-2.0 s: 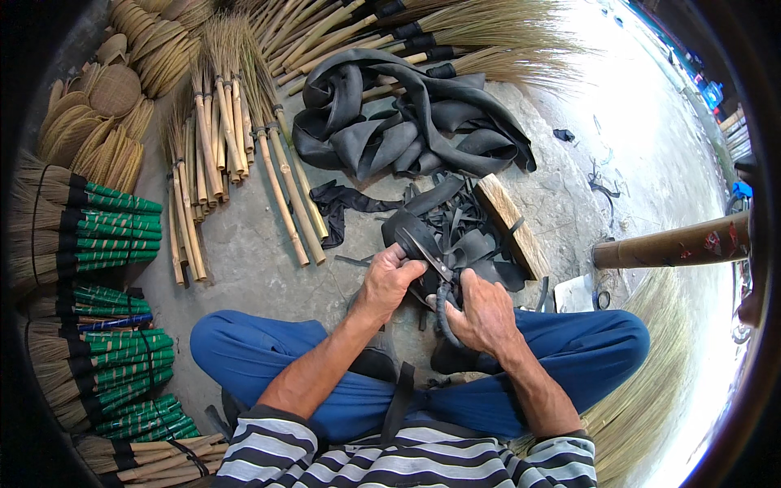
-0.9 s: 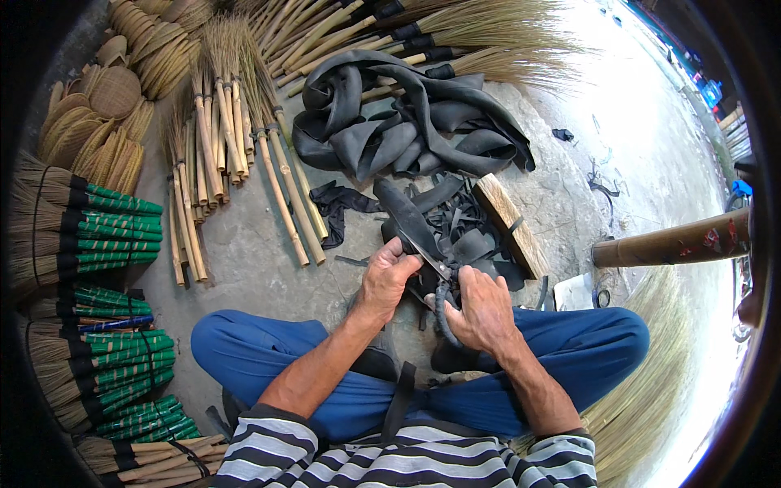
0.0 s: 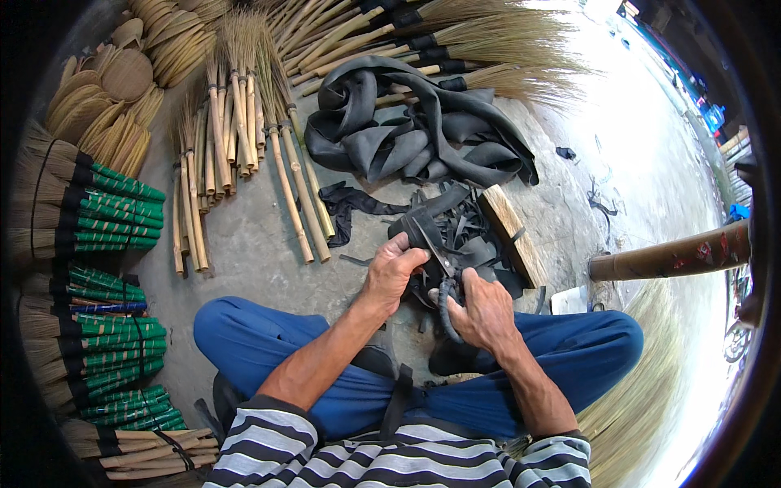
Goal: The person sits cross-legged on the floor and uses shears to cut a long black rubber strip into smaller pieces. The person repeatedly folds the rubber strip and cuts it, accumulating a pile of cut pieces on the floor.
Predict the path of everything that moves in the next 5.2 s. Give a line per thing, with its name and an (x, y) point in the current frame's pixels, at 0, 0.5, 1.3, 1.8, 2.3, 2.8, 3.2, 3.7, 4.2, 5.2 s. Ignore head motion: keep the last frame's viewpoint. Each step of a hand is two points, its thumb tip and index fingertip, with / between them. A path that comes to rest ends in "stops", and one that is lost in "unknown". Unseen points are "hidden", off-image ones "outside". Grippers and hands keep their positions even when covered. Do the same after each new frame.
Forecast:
large shears with wrapped handles: (447, 270) (440, 268) (443, 270) (440, 270) (437, 275) (439, 275) (443, 274) (463, 266) (476, 264) (458, 273)
small black rubber piece: (420, 232) (406, 221) (414, 231) (412, 233) (402, 238) (408, 244) (417, 251) (430, 242) (445, 288) (427, 213)
left hand: (426, 252)/(434, 242) (415, 247)/(420, 237) (418, 255)/(425, 248) (412, 250)/(417, 244) (406, 244)/(410, 237) (414, 251)/(419, 244) (419, 256)/(424, 250) (435, 246)/(437, 241) (444, 278)/(446, 279) (430, 222)/(426, 223)
right hand: (436, 297)/(469, 294) (431, 296)/(463, 289) (431, 298)/(463, 292) (434, 298)/(462, 288) (433, 302)/(460, 299) (435, 302)/(462, 298) (436, 301)/(465, 295) (456, 293)/(478, 294) (472, 283)/(483, 291) (449, 297)/(475, 297)

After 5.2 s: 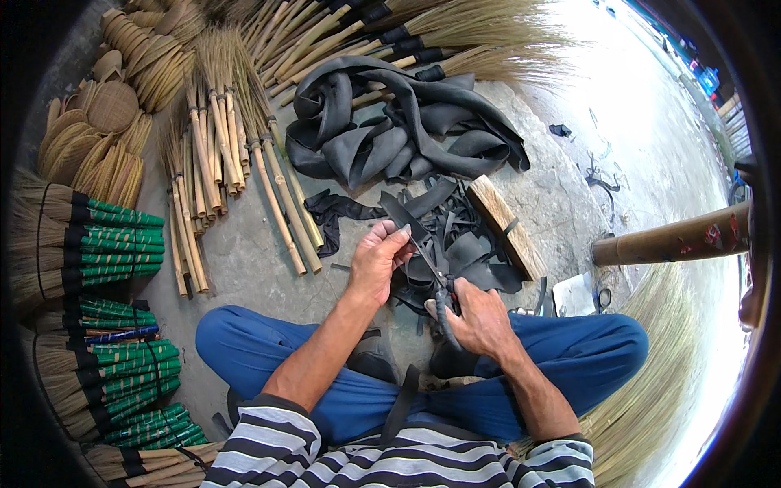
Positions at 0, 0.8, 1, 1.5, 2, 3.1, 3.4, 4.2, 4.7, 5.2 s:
small black rubber piece: (402, 220) (415, 243) (419, 243) (418, 239) (415, 242) (414, 246) (410, 245) (413, 233) (401, 229) (408, 238)
left hand: (405, 229)/(402, 231) (415, 247)/(417, 246) (423, 254)/(426, 255) (424, 259)/(430, 253) (418, 255)/(423, 252) (417, 256)/(423, 255) (414, 252)/(418, 250) (420, 256)/(425, 254) (412, 251)/(418, 248) (412, 252)/(419, 250)

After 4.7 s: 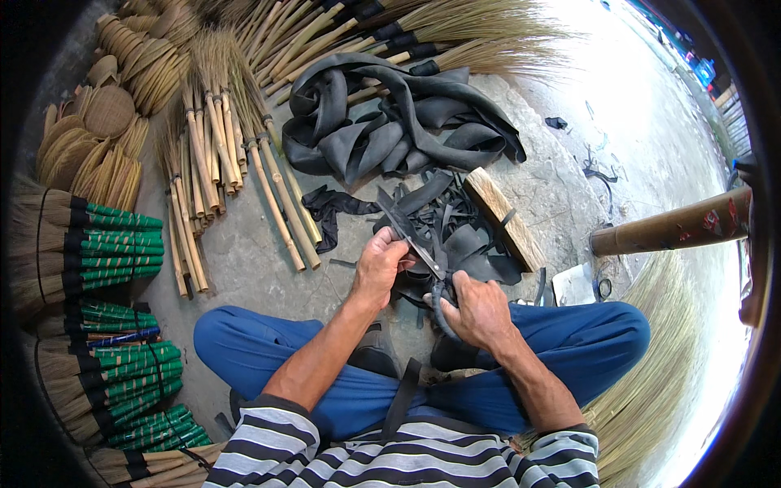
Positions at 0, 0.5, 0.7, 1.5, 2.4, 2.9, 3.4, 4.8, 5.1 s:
large shears with wrapped handles: (439, 274) (440, 275) (443, 272) (441, 272) (441, 274) (462, 251) (649, 207) (674, 236) (676, 236)
small black rubber piece: (398, 221) (405, 230) (414, 226) (414, 238) (413, 249) (407, 228) hidden hidden hidden
pile of thin rubber scraps: (439, 220) (439, 220) (439, 220) (439, 220) (439, 220) (439, 220) (439, 220) (435, 241) (431, 239)
left hand: (409, 243)/(415, 240) (409, 244)/(416, 242) (418, 251)/(424, 251) (418, 249)/(423, 248) (416, 251)/(421, 248) (414, 231)/(414, 225) (412, 270)/(412, 260) (404, 257)/(401, 233) (404, 268)/(404, 255)
right hand: (437, 299)/(463, 292) (434, 300)/(465, 298) (434, 296)/(465, 287) (439, 299)/(464, 291) (433, 300)/(465, 299) (462, 280)/(487, 277) (642, 210)/(622, 246) (683, 234)/(642, 254) (680, 237)/(643, 250)

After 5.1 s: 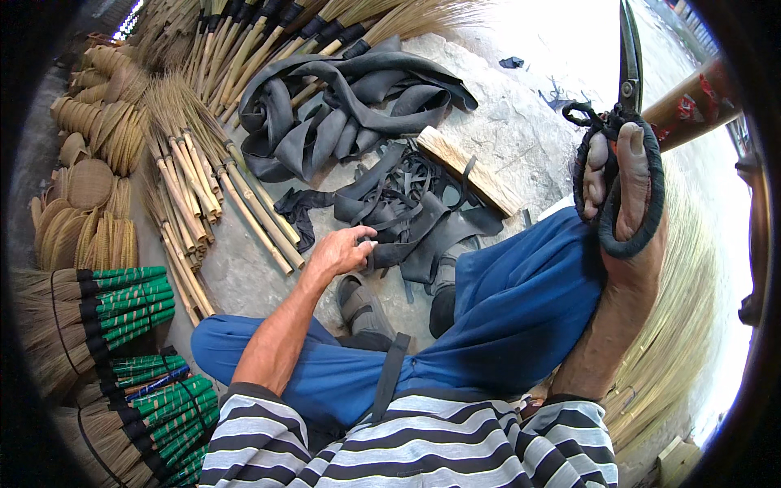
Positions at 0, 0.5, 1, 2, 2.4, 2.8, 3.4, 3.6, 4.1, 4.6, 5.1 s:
large shears with wrapped handles: (627, 122) (637, 128) (653, 142) (627, 134) (608, 138) (608, 141) (598, 126) (522, 90) outside (213, 102) (217, 165)
long wide black rubber strip: (433, 234) (433, 234) (433, 234) (433, 234) (420, 212) (410, 223) (331, 125) (221, 172) (130, 166) (113, 201) (105, 241)
pile of thin rubber scraps: (393, 210) (396, 207) (397, 201) (414, 232) stops
left hand: (372, 245)/(371, 233) (443, 265)/(442, 255) (400, 234)/(386, 213) (429, 255)/(410, 244) (443, 242)/(419, 233) (421, 243)/(415, 247) (356, 154)/(379, 126) (303, 137)/(330, 117) (224, 160)/(259, 120) (161, 172)/(165, 145) (150, 212)/(153, 200)
right hand: (630, 119)/(594, 152) (643, 124)/(609, 160) (659, 141)/(624, 168) (610, 152)/(601, 172) (586, 151)/(590, 180) (585, 159)/(591, 177) (546, 157)/(567, 168) (452, 168)/(463, 121) (211, 43)/(248, 51) (204, 168)/(230, 139) (219, 223)/(234, 207)

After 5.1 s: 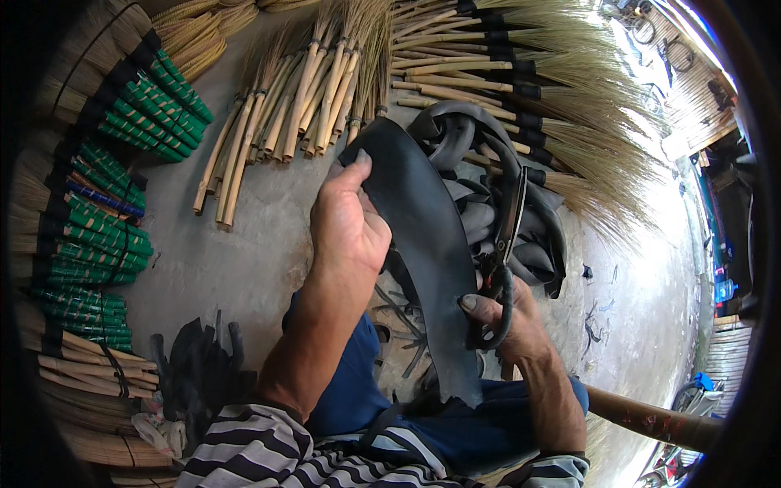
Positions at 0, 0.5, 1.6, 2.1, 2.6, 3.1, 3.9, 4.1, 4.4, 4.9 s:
large shears with wrapped handles: (502, 256) (519, 292) (565, 292) (581, 280) (574, 258) (716, 209) (662, 228) (642, 224) (643, 213) (577, 320)
long wide black rubber strip: (427, 238) (429, 266) (515, 268) (544, 227) (544, 286) (618, 250) (611, 273) (576, 284) (577, 270) (538, 231)
left hand: (360, 152)/(370, 140) (334, 148)/(340, 137) (485, 142)/(487, 138) (542, 214)/(547, 211) (561, 275)/(567, 271) (543, 271)/(543, 270) (582, 287)/(587, 215) (594, 273)/(599, 247) (592, 247)/(600, 248) (562, 197)/(564, 206)
right hand: (463, 302)/(468, 288) (479, 337)/(488, 322) (543, 324)/(545, 316) (562, 300)/(567, 294) (579, 287)/(590, 276) (703, 218)/(707, 210) (655, 262)/(657, 223) (631, 265)/(634, 223) (618, 244)/(622, 221) (576, 333)/(546, 343)

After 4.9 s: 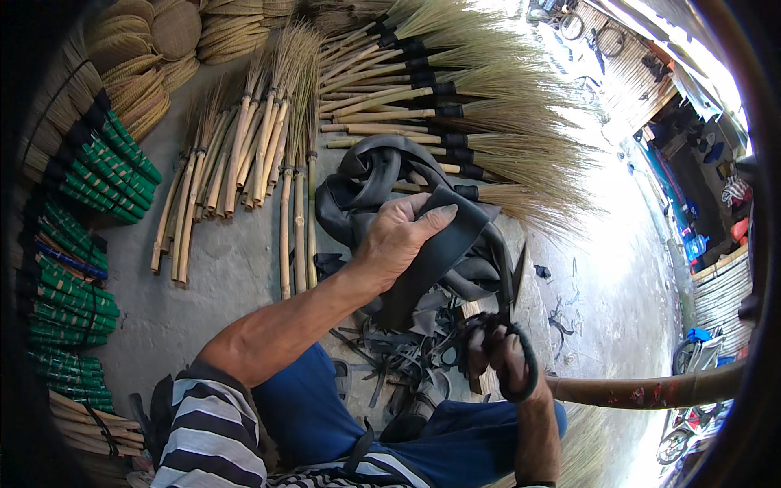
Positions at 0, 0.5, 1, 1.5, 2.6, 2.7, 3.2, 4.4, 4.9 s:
large shears with wrapped handles: (505, 320) (483, 328) (474, 333) (474, 337) (497, 324) (525, 312) (554, 293) (726, 354) (547, 390)
long wide black rubber strip: (439, 244) (444, 274) (426, 290) (427, 312) (431, 321) (438, 328) (482, 325) (534, 225) (452, 142)
left hand: (454, 207)/(463, 214) (466, 244)/(465, 255) (459, 264)/(459, 268) (458, 301)/(457, 299) (454, 312)/(452, 308) (458, 320)/(457, 317) (487, 327)/(486, 330) (413, 162)/(409, 164) (430, 56)/(444, 46)
right hand: (504, 332)/(479, 348) (488, 344)/(458, 360) (482, 348)/(463, 371) (478, 346)/(458, 374) (478, 339)/(476, 354) (496, 324)/(491, 331) (544, 303)/(556, 303) (724, 351)/(738, 334) (531, 400)/(539, 390)

